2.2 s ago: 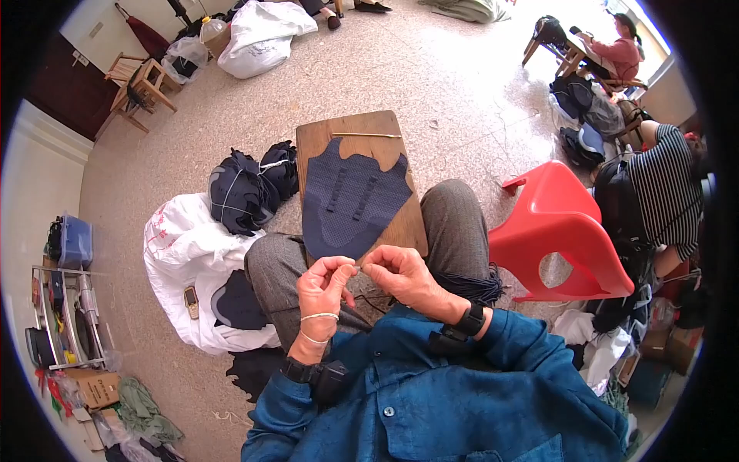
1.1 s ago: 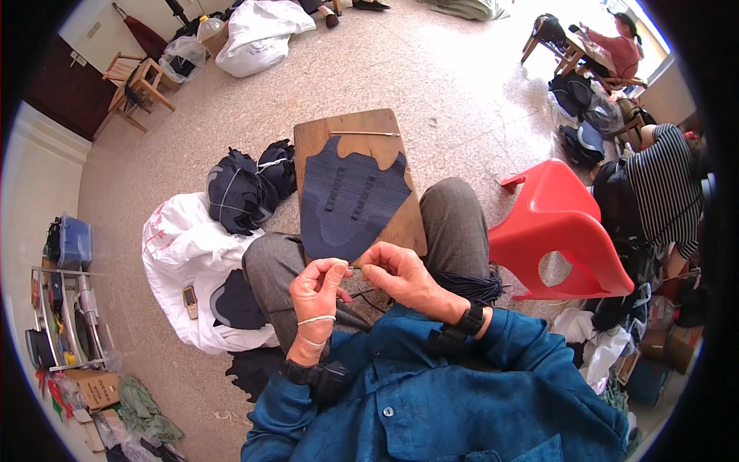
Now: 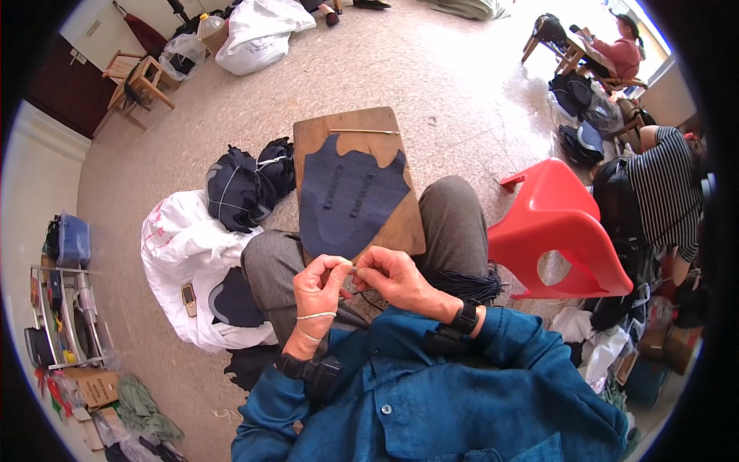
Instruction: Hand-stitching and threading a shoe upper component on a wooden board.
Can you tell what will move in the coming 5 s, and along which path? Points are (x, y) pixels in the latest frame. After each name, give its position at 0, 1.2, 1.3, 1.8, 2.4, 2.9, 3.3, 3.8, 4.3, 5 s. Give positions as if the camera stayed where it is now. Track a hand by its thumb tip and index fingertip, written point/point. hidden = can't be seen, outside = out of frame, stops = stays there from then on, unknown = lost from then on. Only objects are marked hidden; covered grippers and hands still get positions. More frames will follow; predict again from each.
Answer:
black cord: (369, 298) (340, 295) (342, 289) hidden hidden (402, 296) (400, 298) (372, 301) (373, 302) (366, 293)
metal lacing needle: (350, 266) (400, 233) (403, 232) hidden hidden (378, 244) (371, 251) (370, 254) (368, 257) hidden
left hand: (347, 264)/(348, 263) (384, 285)/(402, 286) (374, 279)/(392, 275) (274, 261)/(287, 264) (397, 277)/(395, 273) (399, 281)/(399, 293) (398, 286)/(395, 297) (333, 240)/(364, 235) (344, 249)/(359, 239) (341, 265)/(342, 261)
right hand: (359, 271)/(358, 275) (415, 234)/(405, 237) (416, 235)/(406, 238) (504, 206)/(498, 199) (385, 258)/(377, 261) (383, 255)/(370, 255) (375, 264)/(369, 262) (366, 270)/(360, 264) (364, 268)/(361, 271) (370, 268)/(365, 268)

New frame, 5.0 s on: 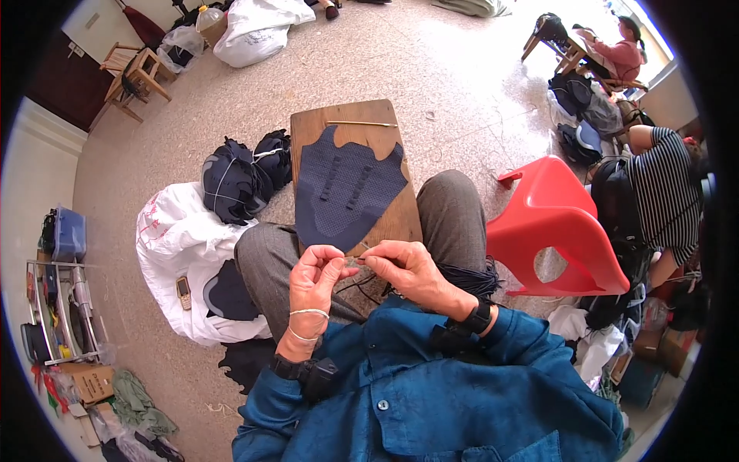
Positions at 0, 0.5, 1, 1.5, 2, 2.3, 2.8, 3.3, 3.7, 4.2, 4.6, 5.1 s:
left hand: (338, 256)/(338, 252) (344, 261)/(348, 257) (348, 262)/(350, 261) (351, 265)/(350, 262) (347, 263)/(348, 261) (348, 265)/(348, 263) (351, 268)/(351, 268) (352, 268)/(352, 267) (350, 267)/(351, 265) (354, 267)/(353, 264) (343, 256)/(345, 252) (345, 256)/(349, 253)

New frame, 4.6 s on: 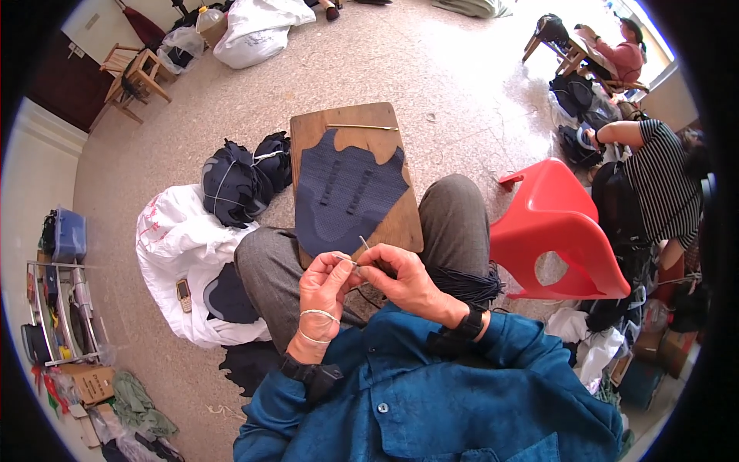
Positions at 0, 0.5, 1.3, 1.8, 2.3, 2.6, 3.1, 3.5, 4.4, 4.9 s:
navy fabric shoe upper: (345, 194) (345, 194) (345, 194) (345, 194) (350, 196) (356, 204) stops
black cord: (365, 293) (364, 294) (356, 300) (350, 307) (359, 272) (362, 282) (422, 227) (454, 201) (358, 189) (357, 186)
metal lacing needle: (364, 243) (362, 250) (396, 220) (436, 151) (382, 203) (381, 215) (440, 125) (524, 90) (416, 209) (378, 220)
metal lacing needle: (346, 260) (346, 259) (287, 241) (243, 170) (336, 216) (341, 218) (359, 205) (323, 219) (305, 211) (365, 231)
left hand: (344, 261)/(346, 257) (346, 261)/(350, 258) (283, 240)/(289, 240) (239, 176)/(239, 175) (328, 223)/(327, 219) (336, 223)/(334, 220) (355, 212)/(353, 210) (320, 227)/(321, 224) (302, 219)/(301, 214) (359, 235)/(358, 229)
right hand: (363, 269)/(362, 266) (364, 267)/(362, 274) (401, 233)/(400, 245) (440, 164)/(428, 154) (389, 206)/(387, 199) (391, 212)/(390, 210) (443, 133)/(431, 132) (534, 102)/(518, 96) (425, 211)/(425, 206) (388, 222)/(390, 220)

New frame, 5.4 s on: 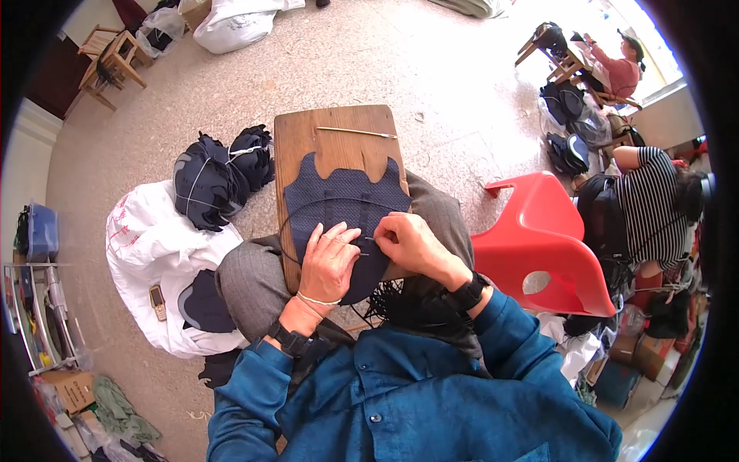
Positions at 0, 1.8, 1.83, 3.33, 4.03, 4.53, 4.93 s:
black cord: (344, 199) (340, 197) (340, 197) (340, 190) (336, 186) (339, 184) (344, 183)
metal lacing needle: (368, 238) (366, 235) (366, 234) (347, 229) (332, 234) stops
right hand: (380, 238)/(381, 238) (377, 239)/(379, 237) (377, 238)/(379, 236) (359, 234)/(361, 227) (362, 217)/(358, 214) (357, 238)/(354, 224) (341, 237)/(345, 230)

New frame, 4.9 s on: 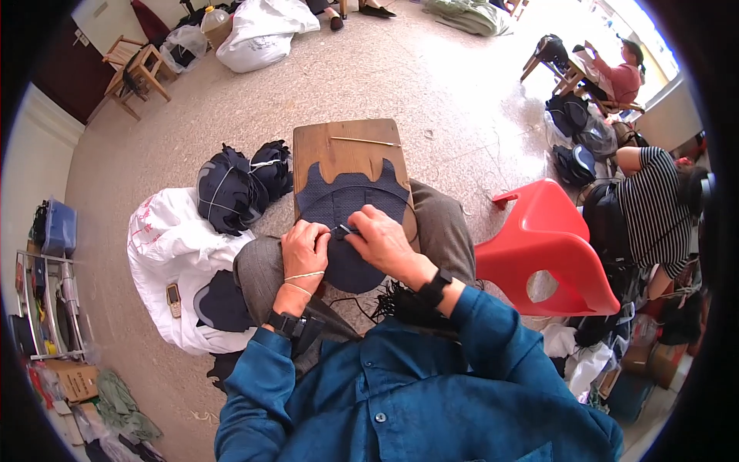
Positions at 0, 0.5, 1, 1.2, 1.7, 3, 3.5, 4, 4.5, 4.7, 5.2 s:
black cord: (356, 186) (354, 186) (352, 186) (355, 184) (353, 185) (343, 183) (343, 183) (339, 163) (340, 169) stops
left hand: (327, 233)/(326, 233) (326, 233)/(325, 232) (323, 231)/(322, 230) (326, 237)/(325, 234) (323, 236)/(321, 234) (373, 269)/(370, 265) (378, 271)/(376, 265) (369, 274)/(373, 257) (338, 231)/(339, 233) (333, 226)/(337, 226) (337, 228)/(341, 227)
right hand: (351, 234)/(355, 227) (366, 226)/(357, 216) (361, 231)/(346, 225) (359, 231)/(345, 225) (358, 227)/(350, 219) (370, 235)/(366, 224) (365, 239)/(361, 228) (330, 244)/(335, 238) (365, 227)/(364, 225) (361, 231)/(360, 232) (359, 235)/(360, 236)

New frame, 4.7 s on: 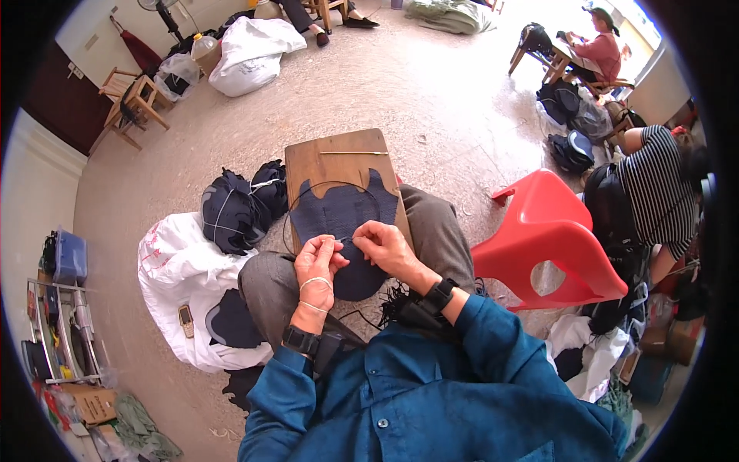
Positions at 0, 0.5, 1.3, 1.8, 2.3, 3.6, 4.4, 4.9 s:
black cord: (330, 181) (332, 181) (331, 181) (333, 182) (332, 182) (328, 182) (313, 185) (307, 221)
metal lacing needle: (342, 239) (342, 239) (343, 242) (343, 241) (344, 243) hidden (331, 228) (328, 232)
left hand: (328, 238)/(332, 237) (332, 239)/(336, 238) (335, 239)/(337, 242) (340, 241)/(343, 242) (343, 244)/(345, 243) (358, 247)/(354, 234) (350, 236)/(347, 231) (347, 237)/(344, 228)
right hand: (355, 239)/(355, 241) (353, 244)/(355, 244) (354, 245)/(356, 247) (355, 245)/(355, 244) (357, 247)/(359, 245) (362, 241)/(358, 237) (367, 192)/(365, 188) (374, 259)/(369, 257)

